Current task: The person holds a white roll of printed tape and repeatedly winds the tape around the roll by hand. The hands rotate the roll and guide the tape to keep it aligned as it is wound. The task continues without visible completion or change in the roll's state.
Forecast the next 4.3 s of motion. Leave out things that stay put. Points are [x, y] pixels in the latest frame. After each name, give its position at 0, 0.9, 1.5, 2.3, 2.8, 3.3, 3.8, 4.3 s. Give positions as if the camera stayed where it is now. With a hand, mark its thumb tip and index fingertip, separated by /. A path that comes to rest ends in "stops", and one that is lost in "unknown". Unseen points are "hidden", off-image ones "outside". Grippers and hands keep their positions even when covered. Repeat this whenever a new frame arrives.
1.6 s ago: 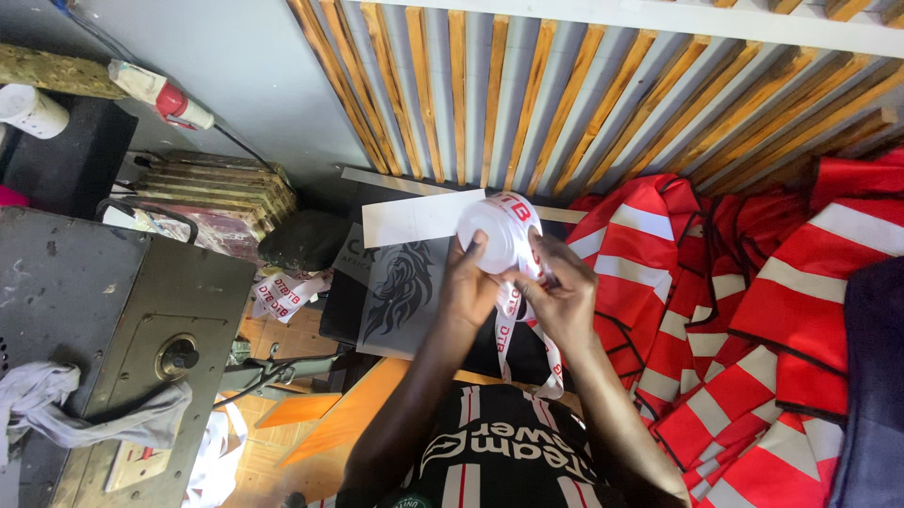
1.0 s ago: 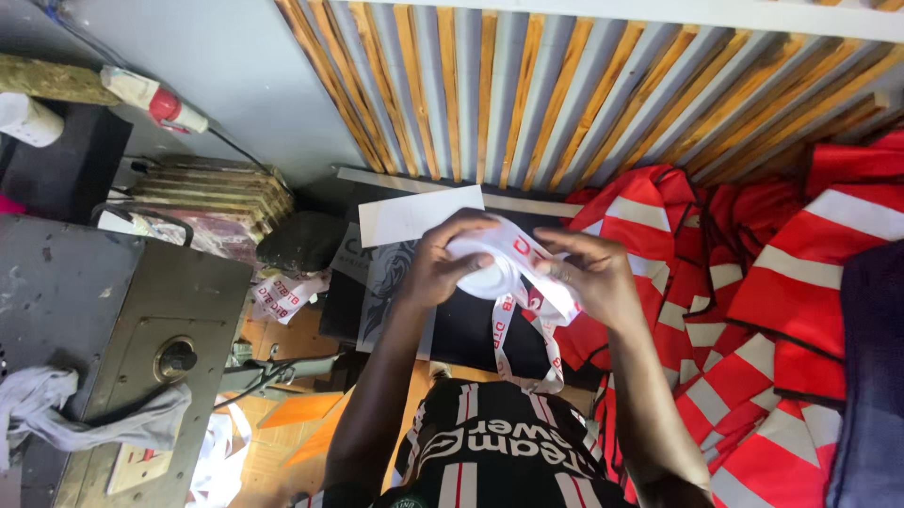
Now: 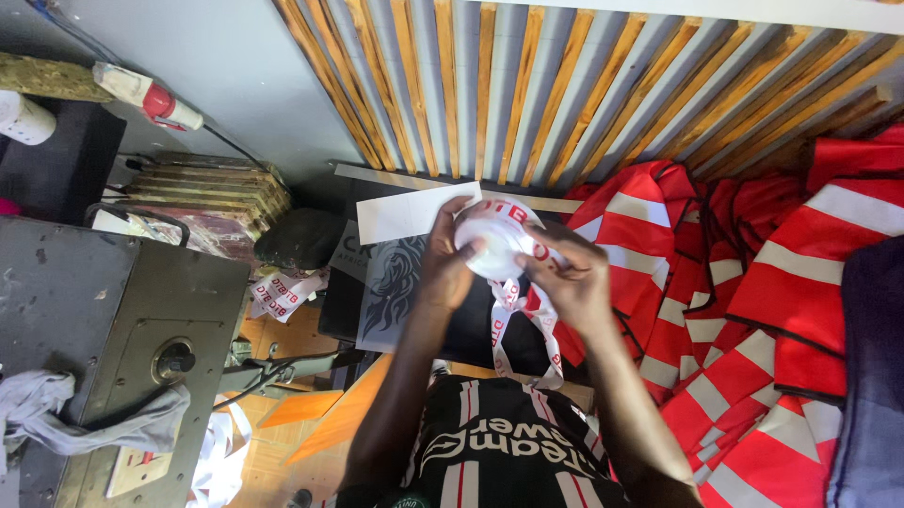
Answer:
white roll of red-printed tape: [497, 240] [506, 234] [507, 249] [479, 215] [487, 213] [501, 246] [483, 208] [507, 239]
left hand: [483, 243]/[466, 196] [481, 234]/[472, 201] [508, 263]/[509, 226] [449, 204]/[449, 177] [462, 220]/[474, 203] [516, 251]/[521, 207] [467, 193]/[461, 168] [520, 251]/[522, 192]
right hand: [516, 265]/[524, 237] [516, 262]/[528, 228] [528, 271]/[530, 239] [523, 266]/[530, 241] [492, 255]/[523, 210] [524, 275]/[533, 228] [500, 270]/[516, 234] [532, 261]/[531, 218]

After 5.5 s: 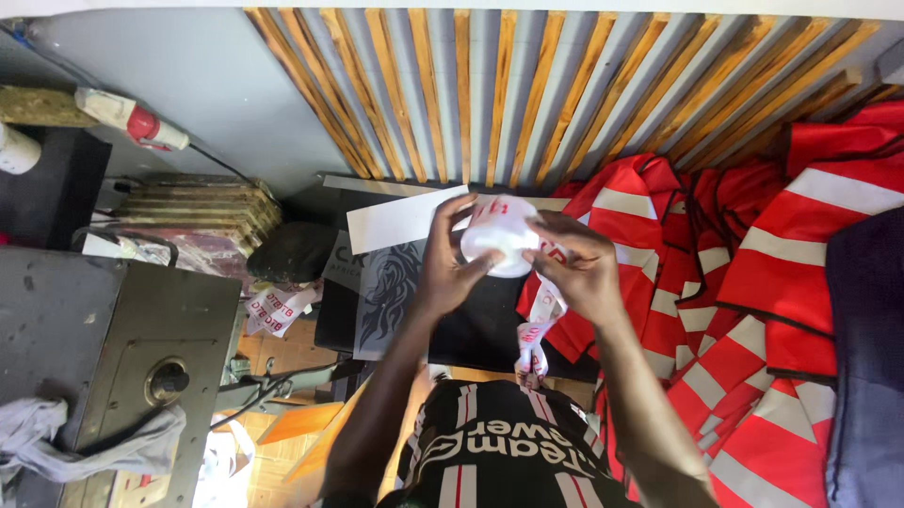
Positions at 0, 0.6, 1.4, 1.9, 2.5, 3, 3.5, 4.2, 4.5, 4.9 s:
white roll of red-printed tape: [501, 236] [467, 208] [465, 207] [452, 212] [489, 235] [456, 247] [489, 237] [481, 228] [477, 206] [478, 207]
left hand: [505, 262]/[470, 202] [445, 212]/[438, 173] [448, 225]/[428, 201] [437, 226]/[410, 198] [490, 267]/[448, 211] [457, 258]/[462, 213] [479, 237]/[460, 209] [483, 236]/[480, 188] [461, 207]/[449, 169] [456, 208]/[441, 181]
right hand: [519, 258]/[527, 228] [520, 265]/[520, 242] [494, 259]/[490, 242] [501, 268]/[500, 249] [509, 256]/[520, 224] [539, 258]/[530, 239] [510, 257]/[519, 226] [529, 266]/[529, 236] [493, 263]/[494, 239] [508, 248]/[501, 239]

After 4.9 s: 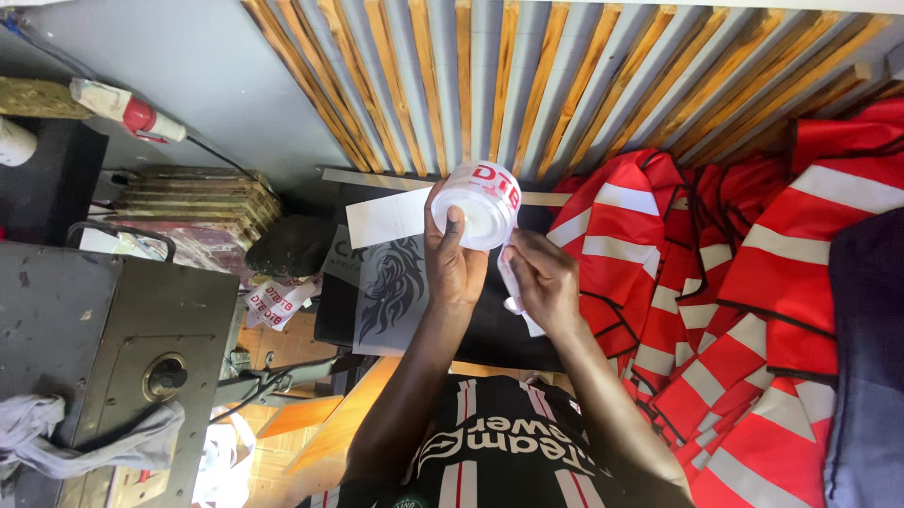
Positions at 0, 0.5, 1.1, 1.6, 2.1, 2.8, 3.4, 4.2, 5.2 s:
white roll of red-printed tape: [476, 206] [505, 206] [521, 216] [498, 268] [485, 252] [509, 263] [504, 230] [513, 230] [553, 252]
left hand: [453, 207]/[439, 179] [488, 224]/[458, 202] [519, 252]/[465, 180] [497, 286]/[516, 250] [484, 269]/[474, 217] [514, 288]/[519, 233] [480, 239]/[465, 193] [502, 239]/[481, 194] [556, 269]/[543, 214]
right hand: [507, 248]/[499, 239] [515, 241]/[525, 223] [544, 242]/[564, 204] [554, 293]/[547, 249] [533, 279]/[526, 263] [527, 290]/[533, 253] [522, 287]/[545, 243] [524, 282]/[553, 236] [561, 274]/[575, 238]

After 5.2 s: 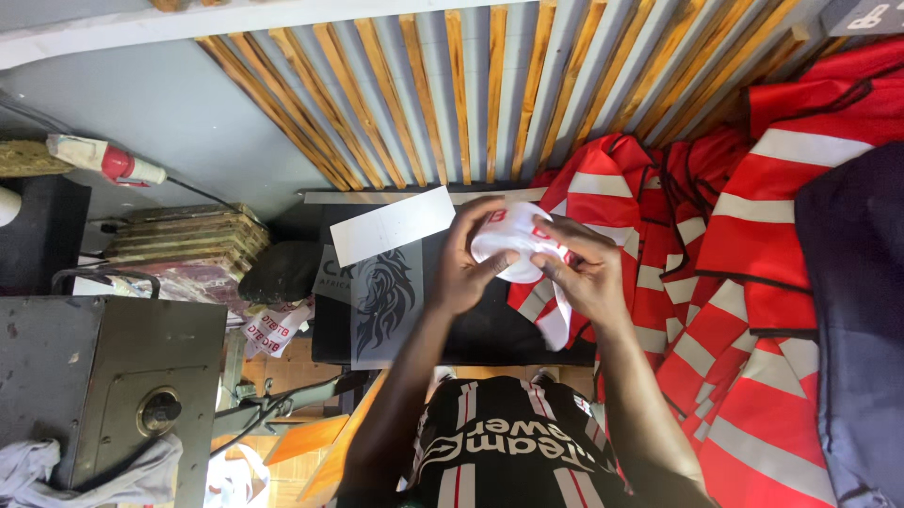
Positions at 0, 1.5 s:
left hand: [520, 257]/[502, 206] [480, 232]/[502, 219]

